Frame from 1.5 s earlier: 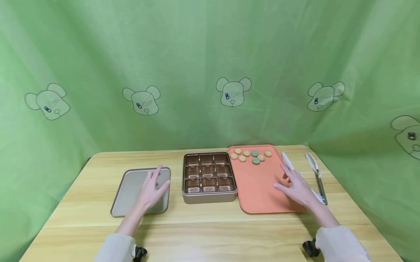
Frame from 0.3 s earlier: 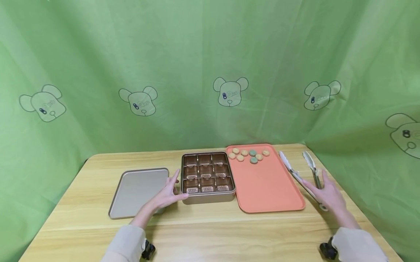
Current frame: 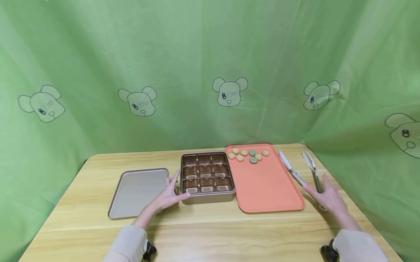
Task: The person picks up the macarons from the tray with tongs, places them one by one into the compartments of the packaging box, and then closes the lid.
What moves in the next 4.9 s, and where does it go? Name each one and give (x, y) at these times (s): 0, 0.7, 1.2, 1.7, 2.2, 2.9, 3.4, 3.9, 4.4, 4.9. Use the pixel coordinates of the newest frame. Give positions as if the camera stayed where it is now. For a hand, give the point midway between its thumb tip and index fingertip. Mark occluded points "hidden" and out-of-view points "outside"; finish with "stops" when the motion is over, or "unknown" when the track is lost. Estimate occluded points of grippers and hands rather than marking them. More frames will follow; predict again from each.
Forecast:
metal tongs with white tips: (306, 178) (306, 178) (306, 176) (307, 177) (307, 177) (311, 176) (308, 171) (301, 170) (289, 171) (280, 176)
right hand: (324, 179) (323, 183) (321, 184) (322, 185) (325, 183) (327, 181) (325, 180) (321, 178) (309, 179) (301, 183)

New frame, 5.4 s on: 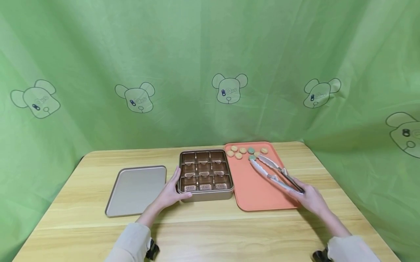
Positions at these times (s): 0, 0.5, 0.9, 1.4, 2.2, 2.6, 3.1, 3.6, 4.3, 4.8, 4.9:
metal tongs with white tips: (279, 175) (276, 175) (273, 173) (273, 173) (268, 172) (262, 179) (260, 183) (260, 184) (269, 173) stops
green macaron: (253, 158) (253, 158) (252, 157) (250, 157) (236, 155) (226, 166) (223, 175) (223, 176) (221, 186) stops
right hand: (299, 182) (295, 181) (293, 180) (294, 180) (290, 179) (285, 184) (285, 187) (285, 187) (291, 179) stops

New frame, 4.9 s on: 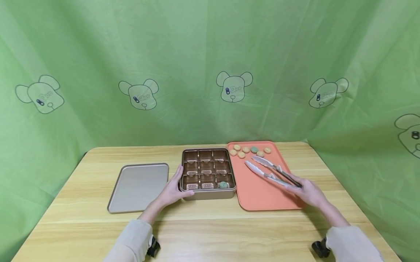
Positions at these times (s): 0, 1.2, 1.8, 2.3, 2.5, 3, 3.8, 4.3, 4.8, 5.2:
metal tongs with white tips: (274, 174) (267, 168) (266, 167) (266, 167) (268, 167) (266, 166) (252, 178) (247, 182) (246, 183) (249, 178)
tan macaron: (241, 155) (241, 155) (242, 154) (241, 154) (241, 153) (235, 151) (215, 170) (210, 177) (208, 186) (208, 186)
right hand: (295, 178) (286, 173) (285, 173) (285, 173) (288, 174) (288, 174) (276, 182) (273, 184) (270, 184) (272, 181)

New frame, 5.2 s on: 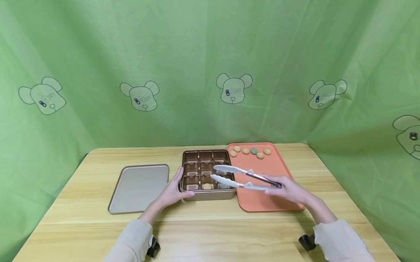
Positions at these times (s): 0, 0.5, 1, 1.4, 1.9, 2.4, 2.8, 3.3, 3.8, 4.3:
metal tongs with white tips: (249, 179) (263, 165) (264, 170) (261, 167) (257, 165) (256, 164) (256, 164) (257, 166) (263, 165) (259, 166)
right hand: (272, 182) (284, 172) (283, 175) (280, 172) (276, 169) (274, 168) (274, 169) (276, 171) (283, 172) (281, 174)

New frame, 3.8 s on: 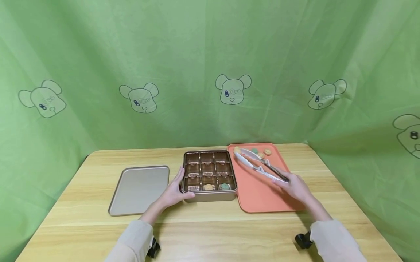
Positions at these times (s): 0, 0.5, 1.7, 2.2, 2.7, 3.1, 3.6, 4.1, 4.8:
metal tongs with white tips: (263, 165) (259, 166) (230, 183) (228, 183) (243, 172) (260, 168) (272, 168) (274, 166) (273, 163)
tan macaron: (238, 151) (229, 151) (194, 180) (193, 188) stops
right hand: (284, 173) (281, 174) (254, 184) (251, 183) (266, 176) (281, 173) (292, 174) (293, 173) (290, 170)

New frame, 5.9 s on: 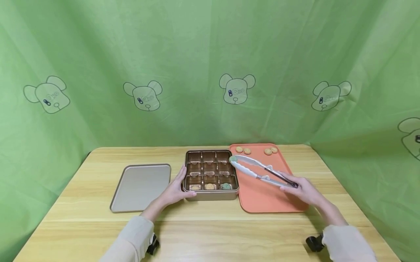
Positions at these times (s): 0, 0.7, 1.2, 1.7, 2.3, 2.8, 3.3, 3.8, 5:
metal tongs with white tips: (266, 172) (262, 174) (274, 168) (274, 167) (269, 162) (269, 162) (272, 164) (274, 164) (255, 173)
green macaron: (234, 159) (225, 173) stops
tan macaron: (247, 151) (247, 151) (247, 151) (247, 151) (247, 151) (248, 150) (249, 150) (248, 149) (220, 163)
right hand: (290, 179) (285, 180) (294, 175) (291, 172) (286, 167) (287, 168) (290, 169) (293, 170) (278, 177)

